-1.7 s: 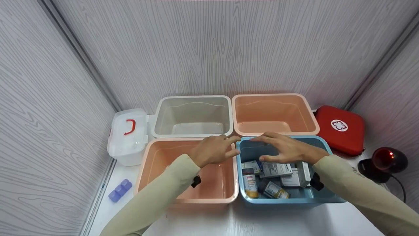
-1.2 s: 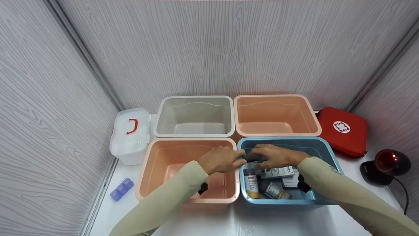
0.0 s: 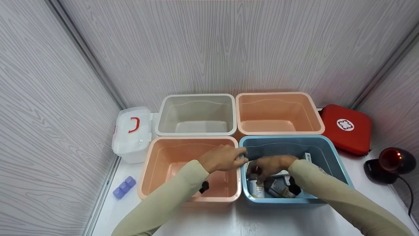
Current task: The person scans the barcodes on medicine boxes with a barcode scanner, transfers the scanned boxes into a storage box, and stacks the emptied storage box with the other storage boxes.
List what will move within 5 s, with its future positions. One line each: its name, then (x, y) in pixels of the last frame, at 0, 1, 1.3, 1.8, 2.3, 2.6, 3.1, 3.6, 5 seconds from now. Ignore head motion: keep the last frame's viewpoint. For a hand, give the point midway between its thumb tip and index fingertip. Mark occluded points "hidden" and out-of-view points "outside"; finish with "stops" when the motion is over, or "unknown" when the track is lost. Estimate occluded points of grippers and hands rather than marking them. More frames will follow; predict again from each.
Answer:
gray-capped pill bottle with white and orange label: (257, 187) (258, 185) (261, 180) (276, 153) (293, 149) (305, 143) (326, 137) (350, 142) (372, 171)
right hand: (249, 177) (255, 180) (257, 175) (276, 146) (292, 146) (300, 140) (326, 136) (350, 136) (372, 164)

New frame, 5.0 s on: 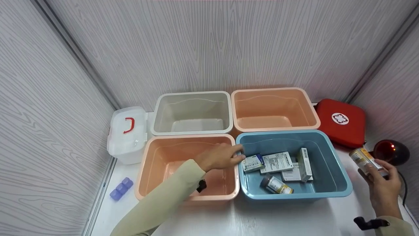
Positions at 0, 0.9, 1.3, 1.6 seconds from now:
gray-capped pill bottle with white and orange label: (367, 163) (369, 142) (342, 112) (307, 102)
right hand: (367, 157) (367, 137) (340, 107) (305, 96)

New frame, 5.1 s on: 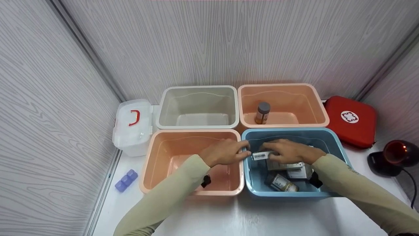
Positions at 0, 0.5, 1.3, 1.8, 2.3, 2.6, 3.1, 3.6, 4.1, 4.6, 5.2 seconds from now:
small white and blue medicine box: (263, 156) (276, 147) (281, 139) (286, 137) (312, 130) (334, 128) (367, 136) (376, 153) (375, 160) (376, 161) (367, 156)
right hand: (261, 151) (271, 144) (278, 137) (282, 131) (308, 121) (333, 118) (370, 127) (378, 146) (380, 153) (382, 154) (371, 148)

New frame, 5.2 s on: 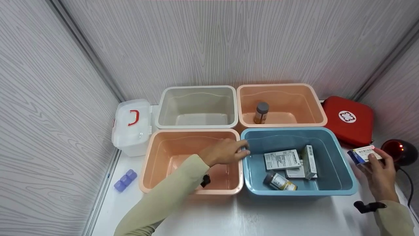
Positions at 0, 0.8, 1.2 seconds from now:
small white and blue medicine box: (364, 155) (357, 102) (304, 86)
right hand: (368, 147) (359, 96) (306, 78)

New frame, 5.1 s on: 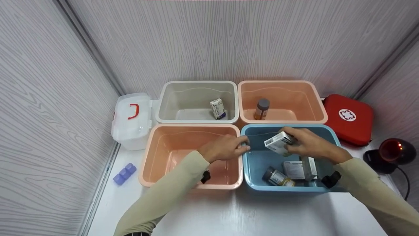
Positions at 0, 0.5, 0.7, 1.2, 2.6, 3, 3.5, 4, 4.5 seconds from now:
green and white medicine box: (280, 143) (294, 140) (297, 141) (295, 134) (365, 134) (368, 145) (371, 146) (368, 107) (307, 81)
right hand: (278, 140) (292, 135) (294, 134) (303, 129) (367, 130) (371, 142) (374, 142) (374, 105) (311, 78)

